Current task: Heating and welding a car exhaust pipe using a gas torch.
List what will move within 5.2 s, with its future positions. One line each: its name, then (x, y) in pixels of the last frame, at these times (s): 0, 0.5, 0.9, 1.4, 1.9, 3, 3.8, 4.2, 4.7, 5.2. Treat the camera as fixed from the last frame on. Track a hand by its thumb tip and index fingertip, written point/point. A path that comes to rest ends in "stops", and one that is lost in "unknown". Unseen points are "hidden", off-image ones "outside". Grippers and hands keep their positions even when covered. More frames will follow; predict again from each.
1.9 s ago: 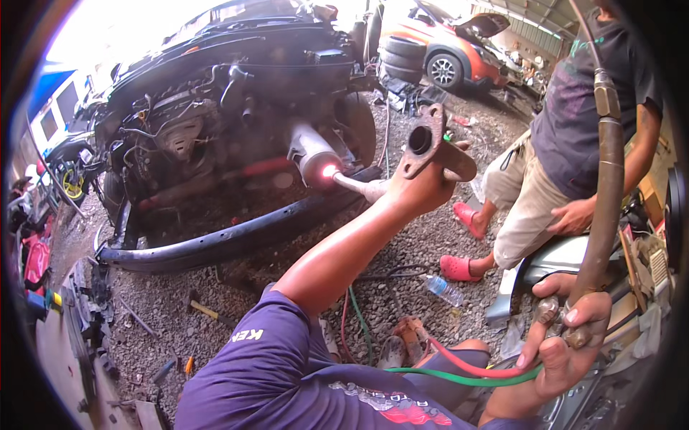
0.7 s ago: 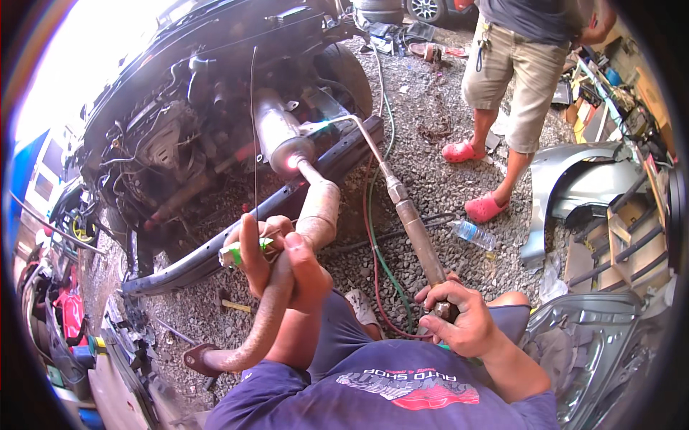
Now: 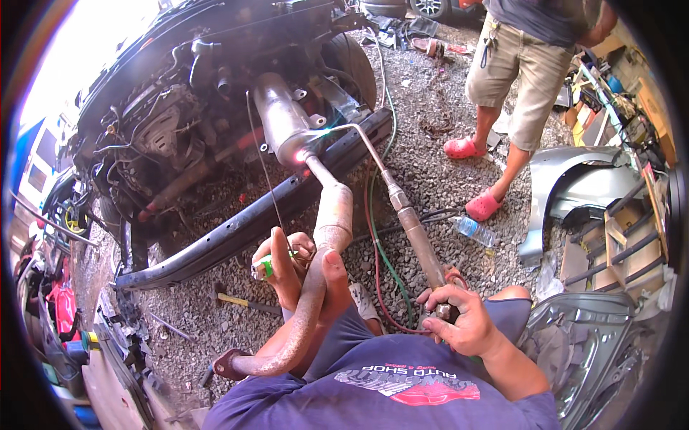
gas welding torch: (405, 213) (403, 212) (402, 212) (390, 213) (382, 212) (377, 217) stops
thin metal filler rod: (264, 163) (307, 175) (305, 197) (309, 196) (305, 196) (275, 167) stops
green lighter: (268, 266) (281, 260) (268, 254) (271, 232) (260, 217) (233, 183) (235, 186) stops
left hand: (328, 256)/(265, 228) (346, 261)/(283, 225) (333, 267)/(278, 219) (310, 269)/(293, 207) (283, 244)/(283, 203) (258, 186)/(257, 172) (262, 185)/(261, 176) stops
right hand: (425, 322)/(430, 310) (424, 319)/(429, 306) (420, 318)/(424, 303) (411, 316)/(414, 303) (402, 315)/(406, 302) (395, 315)/(398, 303) stops

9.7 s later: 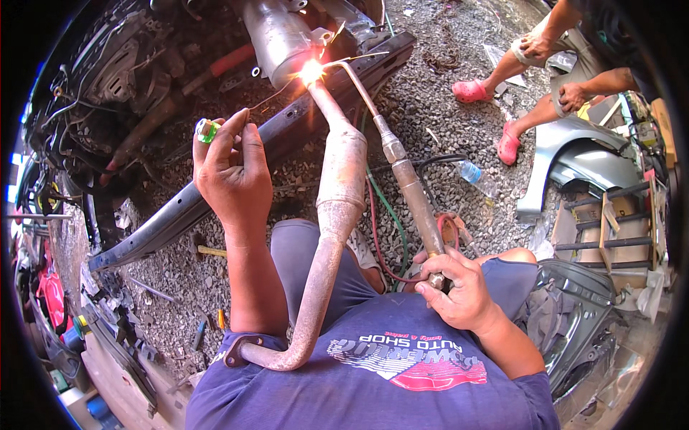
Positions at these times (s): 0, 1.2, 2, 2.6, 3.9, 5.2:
gas welding torch: (401, 164) (403, 162) (402, 163) (402, 163) (433, 166) (401, 159)
left hand: (249, 127)/(246, 113) (248, 125)/(245, 112) (247, 127)/(244, 112) (247, 125)/(244, 112) (245, 127)/(241, 113) (236, 129)/(233, 117)
right hand: (419, 289)/(425, 274) (422, 289)/(427, 274) (421, 292)/(427, 278) (423, 291)/(429, 277) (448, 293)/(454, 279) (426, 286)/(430, 270)

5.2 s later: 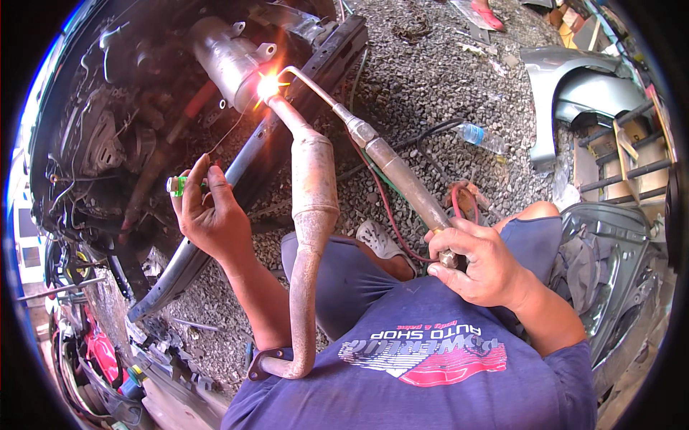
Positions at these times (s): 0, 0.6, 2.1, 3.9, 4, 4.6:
rusty exhaust pipe with muffler: (313, 174) (313, 174) (313, 174) (347, 134) (351, 131) (379, 124)
gas welding torch: (375, 146) (373, 147) (373, 148) (479, 107) stops
thin metal filler rod: (229, 132) (228, 132) (227, 132) (320, 65) (324, 65) (361, 62)
green lighter: (179, 186) (177, 185) (178, 185) (293, 182) (298, 172) (333, 132)
left hand: (212, 167)/(206, 157) (210, 166)/(204, 155) (211, 167)/(205, 156) (382, 165)/(287, 133) (389, 156)/(297, 119) (415, 126)/(333, 76)
right hand: (434, 270)/(434, 253) (433, 271)/(433, 255) (435, 273)/(434, 257) (502, 264)/(510, 240) (505, 261)/(513, 237) (514, 253)/(519, 227)

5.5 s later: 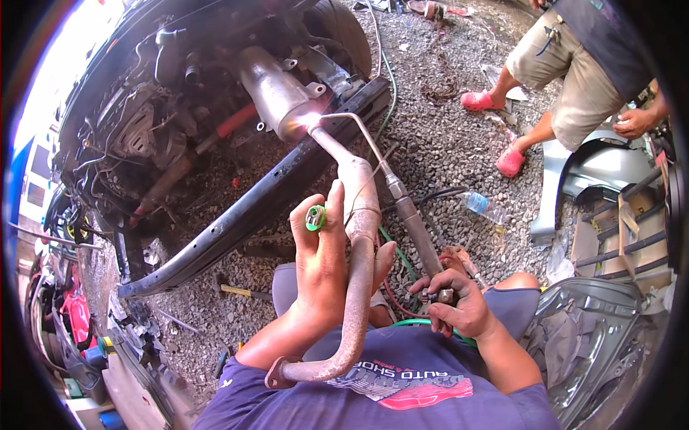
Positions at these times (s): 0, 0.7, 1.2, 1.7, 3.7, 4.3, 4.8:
rusty exhaust pipe with muffler: (360, 193) (348, 201) stops
gas welding torch: (404, 204) (421, 200) (408, 202) (398, 198) (394, 193) stops
thin metal filler rod: (369, 180) (378, 209) (272, 166) (263, 151) (271, 149) stops
green lighter: (315, 218) (294, 239) (203, 209) (209, 185) (223, 177) stops
left hand: (383, 246)/(338, 184) (336, 271)/(321, 211) (229, 206)/(233, 190) (240, 177)/(239, 169) (253, 170)/(252, 163) stops
right hand: (431, 308)/(434, 291) (448, 313)/(451, 296) (439, 314)/(442, 298) (430, 311)/(435, 293) stops

